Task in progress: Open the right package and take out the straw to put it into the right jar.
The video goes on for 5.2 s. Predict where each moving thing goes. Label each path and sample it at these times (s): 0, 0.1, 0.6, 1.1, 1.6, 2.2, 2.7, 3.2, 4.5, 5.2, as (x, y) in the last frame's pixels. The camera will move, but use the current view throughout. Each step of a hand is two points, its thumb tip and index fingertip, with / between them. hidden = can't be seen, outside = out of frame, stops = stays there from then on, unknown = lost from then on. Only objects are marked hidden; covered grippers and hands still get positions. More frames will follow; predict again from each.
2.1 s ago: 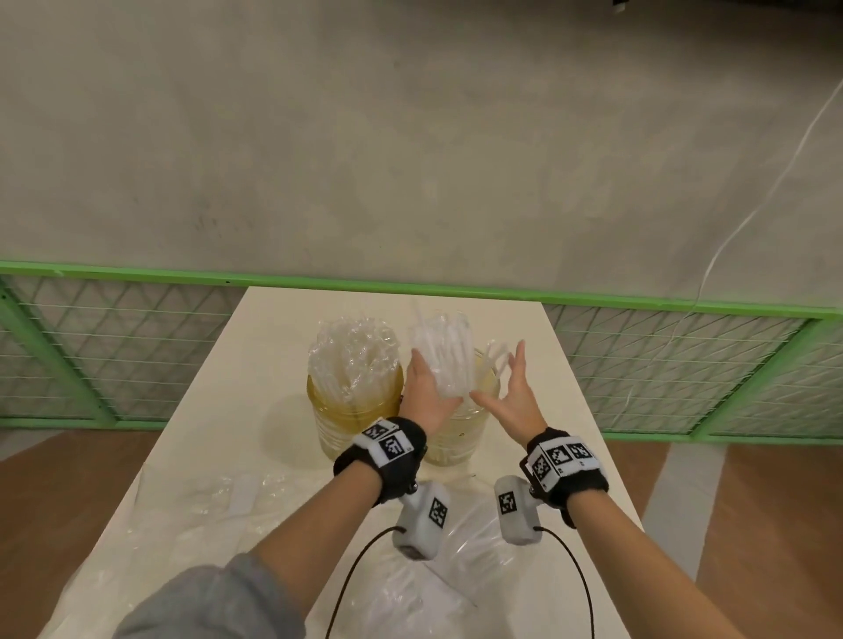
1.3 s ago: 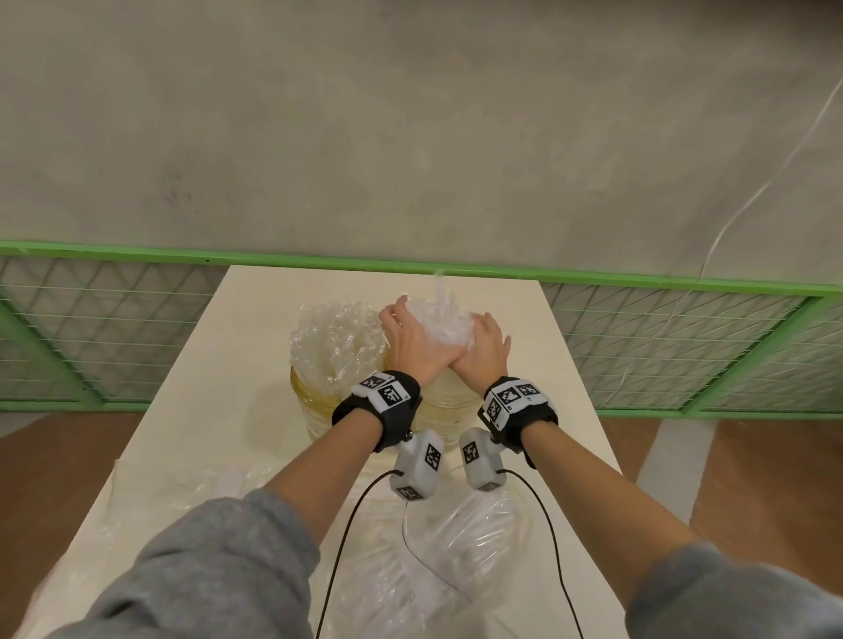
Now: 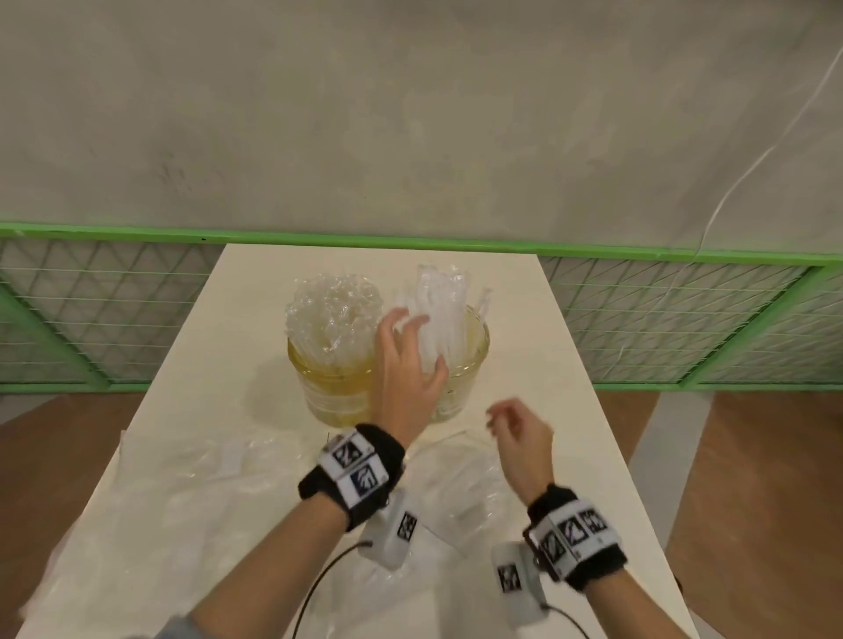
bunch of wrapped straws: hidden hidden (463, 478) (462, 477) (491, 473) (528, 422) (507, 440) (557, 390) (480, 425) (483, 314)
clear zip bag: (441, 507) (441, 507) (436, 507) (428, 503) (417, 509) (430, 515) (426, 519) (442, 520) (427, 517) (445, 499)
left hand: (445, 350)/(426, 314) (463, 414)/(456, 388) (453, 550)/(431, 455) (458, 539)/(434, 448) (441, 531)/(409, 445) (471, 525)/(435, 445) (351, 484)/(308, 461) (411, 425)/(425, 436) (427, 449)/(455, 469) (432, 504)/(432, 476)
right hand: (500, 405)/(487, 408) (483, 469)/(486, 490) (452, 477)/(486, 490) (435, 481)/(442, 489) (488, 457)/(477, 464) (529, 386)/(519, 389) (503, 420)/(497, 416) (530, 357)/(535, 363) (445, 406)/(454, 409) (463, 291)/(468, 299)

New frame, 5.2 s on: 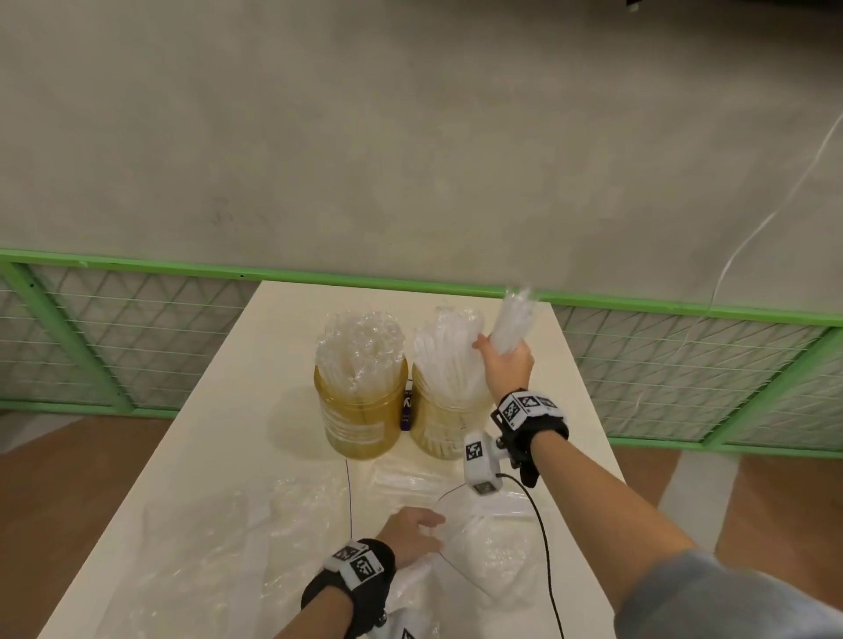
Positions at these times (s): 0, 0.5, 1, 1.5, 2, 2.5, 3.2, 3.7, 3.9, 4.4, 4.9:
bunch of wrapped straws: (498, 356) (475, 371) hidden hidden hidden hidden hidden hidden hidden hidden hidden
bunch of wrapped straws: hidden (448, 489) (448, 489) (448, 489) (473, 487) (488, 500) (506, 499) (568, 488) (522, 501) (505, 506) (511, 496)
clear zip bag: (454, 540) (455, 539) (453, 548) (456, 544) (453, 532) (449, 528) stops
left hand: (441, 543)/(443, 515) (432, 560)/(447, 519) (438, 560)/(445, 517) (442, 572)/(447, 516) (452, 565)/(450, 512) (441, 567)/(434, 486) (446, 556)/(427, 479) (445, 558)/(420, 476) (445, 571)/(423, 474) (456, 574)/(426, 472) (457, 566)/(414, 465)
right hand: (480, 334)/(484, 341) (456, 367)/(490, 354) (487, 417)/(502, 391) (468, 521)/(468, 534) (468, 485)/(464, 504) (479, 474)/(482, 496) (498, 483)/(486, 490) (562, 449)/(558, 459) (510, 478)/(509, 487) (495, 494)/(487, 507) (510, 475)/(515, 484)

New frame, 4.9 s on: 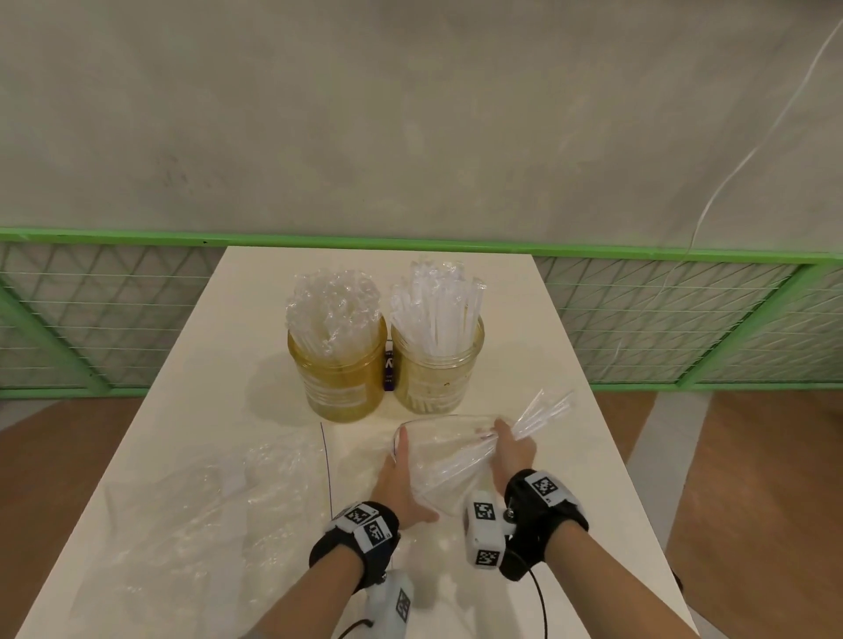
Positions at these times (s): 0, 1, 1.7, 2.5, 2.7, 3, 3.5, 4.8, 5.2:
bunch of wrapped straws: (495, 445) (586, 382) (509, 385) (496, 391) (472, 386) (462, 408) (499, 409) (533, 270) (487, 276)
left hand: (446, 514)/(399, 423) (425, 513)/(405, 413) (416, 404)/(458, 424) (449, 406)/(473, 438) (448, 422)/(451, 441) (440, 430)/(451, 439) (419, 388)/(463, 429) (422, 390)/(433, 389) (440, 350)/(432, 314)
right hand: (494, 425)/(499, 434) (578, 351)/(580, 357) (475, 350)/(487, 355) (436, 393)/(442, 405) (409, 407)/(416, 405) (404, 413)/(411, 395) (435, 385)/(443, 391) (508, 268)/(497, 250) (459, 265)/(472, 274)

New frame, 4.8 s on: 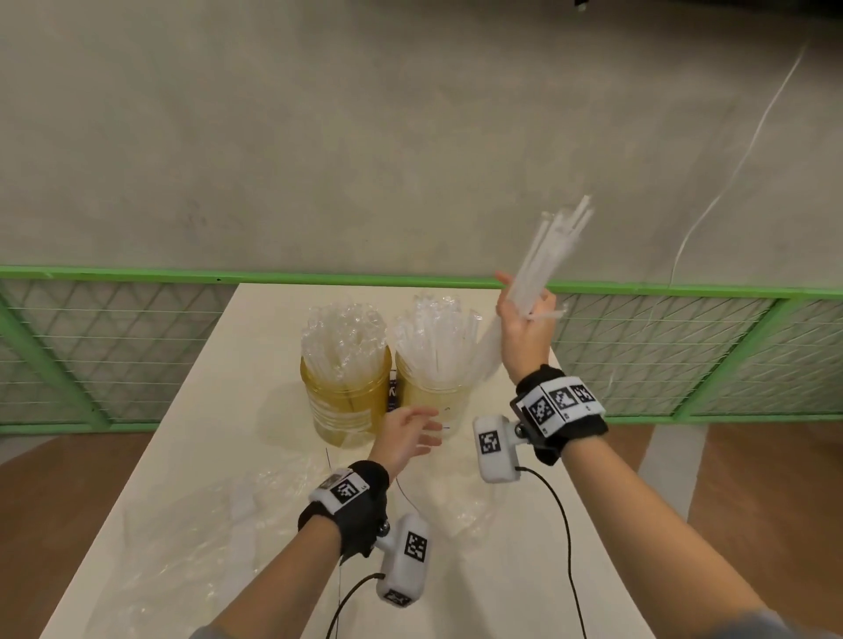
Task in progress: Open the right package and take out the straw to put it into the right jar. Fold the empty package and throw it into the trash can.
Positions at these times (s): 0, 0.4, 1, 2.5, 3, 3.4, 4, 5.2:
bunch of wrapped straws: (520, 300) (484, 313) (460, 343) hidden hidden hidden hidden hidden
clear zip bag with white stripe: (224, 543) (224, 543) (224, 543) (224, 543) (224, 543) (224, 543) (280, 528) (302, 532)
clear zip bag: (441, 498) (441, 498) (441, 498) (441, 498) (441, 498) (451, 511) (435, 555) (435, 555)
left hand: (425, 413)/(435, 412) (441, 376)/(434, 344) (466, 342)/(432, 316) (458, 363)/(409, 316) (385, 394)/(368, 348) (358, 560)/(328, 536) (375, 507)/(373, 487) (217, 483)/(217, 500)
right hand: (501, 300)/(491, 285) (458, 299)/(469, 307) (442, 361)/(455, 373) (443, 336)/(463, 320) (405, 497)/(399, 480) (422, 575)/(419, 548) (373, 562)/(379, 570) (400, 567)/(400, 592)

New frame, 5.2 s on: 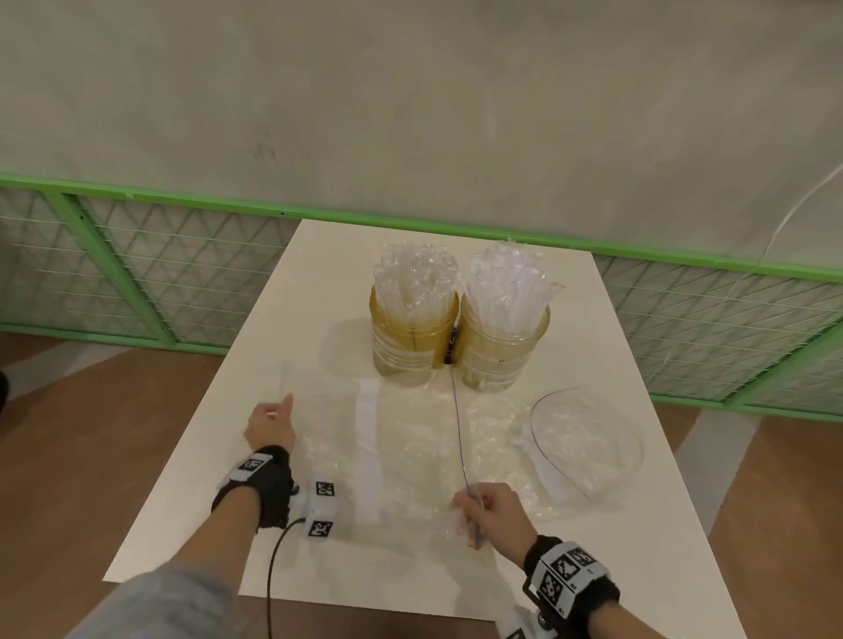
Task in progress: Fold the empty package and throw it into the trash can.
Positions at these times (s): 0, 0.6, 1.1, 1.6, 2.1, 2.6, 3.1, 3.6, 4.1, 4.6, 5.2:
clear zip bag with white stripe: (373, 451) (400, 447) (410, 496) (436, 505) (431, 511) (409, 509) (413, 419) (424, 426) (435, 408) (438, 424) (454, 436)
left hand: (290, 399)/(288, 414) (265, 420)/(269, 407) (422, 343)/(410, 344) (401, 367)/(403, 364) (367, 387)/(373, 383) (430, 403)/(436, 362) (393, 308)/(395, 303) (329, 315)/(336, 317) (330, 327)/(334, 331) (323, 353)/(332, 374) (368, 434)/(372, 422)
right hand: (456, 496)/(456, 517) (492, 442)/(483, 451) (487, 419)/(486, 418) (504, 403)/(510, 411) (524, 400)/(525, 405) (479, 394)/(483, 398) (452, 440)/(454, 447) (523, 388)/(522, 398) (525, 374)/(523, 394) (511, 409)/(515, 411) (547, 400)/(532, 412)

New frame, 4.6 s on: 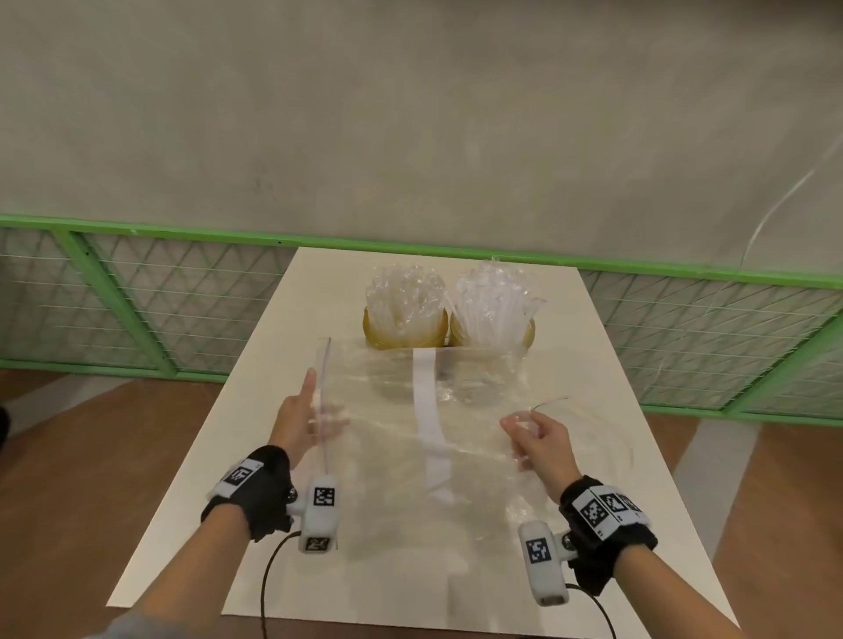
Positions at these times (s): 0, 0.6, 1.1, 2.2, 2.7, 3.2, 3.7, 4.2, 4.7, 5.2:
clear zip bag with white stripe: (428, 435) (442, 442) (441, 459) (426, 446) (431, 450) (428, 428) (460, 386) (438, 437) (435, 421) (438, 423)
left hand: (319, 373)/(329, 393) (363, 448)/(367, 437) (335, 410)/(349, 412) (342, 409)/(350, 396) (352, 423)/(355, 384) (356, 430)/(343, 380) (392, 414)/(354, 370) (411, 400)/(411, 409) (414, 419)/(420, 385) (404, 417)/(415, 398)
right hand: (500, 420)/(504, 422) (534, 410)/(520, 422) (518, 430)/(524, 428) (504, 425)/(513, 418) (485, 451)/(498, 444) (497, 426)/(497, 432) (454, 404)/(445, 411) (442, 443)/(438, 435) (459, 412)/(454, 382) (465, 422)/(461, 400)

